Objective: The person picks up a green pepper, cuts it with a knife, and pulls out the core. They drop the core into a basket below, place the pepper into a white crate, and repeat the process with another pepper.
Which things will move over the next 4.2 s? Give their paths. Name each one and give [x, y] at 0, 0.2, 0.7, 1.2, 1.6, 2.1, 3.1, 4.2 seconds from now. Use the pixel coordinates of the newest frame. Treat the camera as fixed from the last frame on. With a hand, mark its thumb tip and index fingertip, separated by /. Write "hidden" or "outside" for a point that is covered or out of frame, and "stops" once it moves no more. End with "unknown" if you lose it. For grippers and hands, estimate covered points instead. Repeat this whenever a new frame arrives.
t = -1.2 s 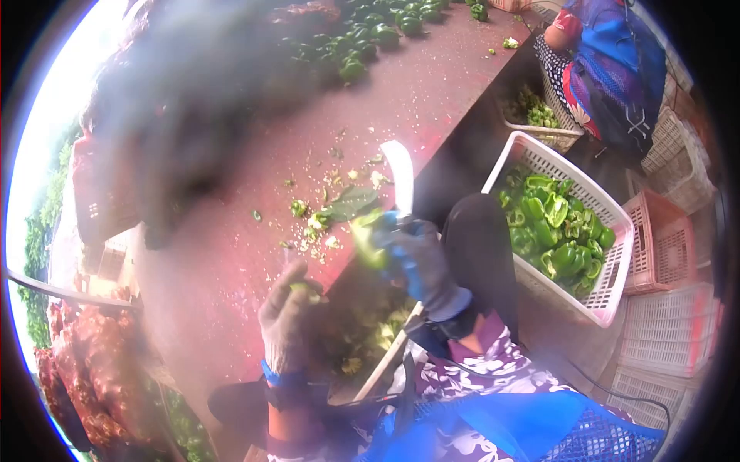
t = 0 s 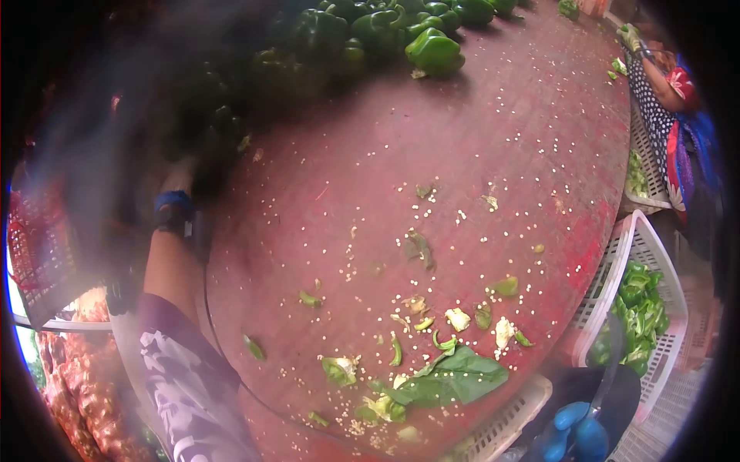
curved knife: [610, 367] [605, 395] outside outside outside outside outside outside
large green bell pepper: hidden [189, 186] [264, 447] outside outside outside outside outside
left hand: [192, 152]/[169, 144] [184, 185]/[166, 172] outside/[210, 418] outside outside outside outside outside
right hand: [587, 415]/[556, 414] [587, 433]/[553, 435] outside outside outside outside outside outside

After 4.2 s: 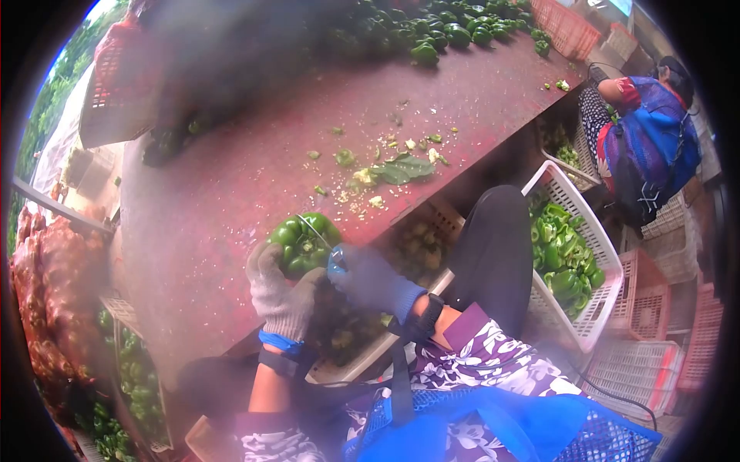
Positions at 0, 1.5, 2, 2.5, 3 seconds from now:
curved knife: [321, 239] [346, 246] [356, 258] [351, 242] [346, 227]
large green bell pepper: [304, 244] [322, 249] [333, 247] [331, 244] [293, 253]
left hand: [315, 273]/[279, 247] [340, 260]/[305, 225] [341, 258]/[320, 227] [330, 261]/[312, 218] [291, 272]/[270, 228]
right hand: [328, 277]/[335, 274] [356, 283]/[359, 285] [358, 284]/[360, 290] [349, 280]/[354, 275] [342, 253]/[343, 262]

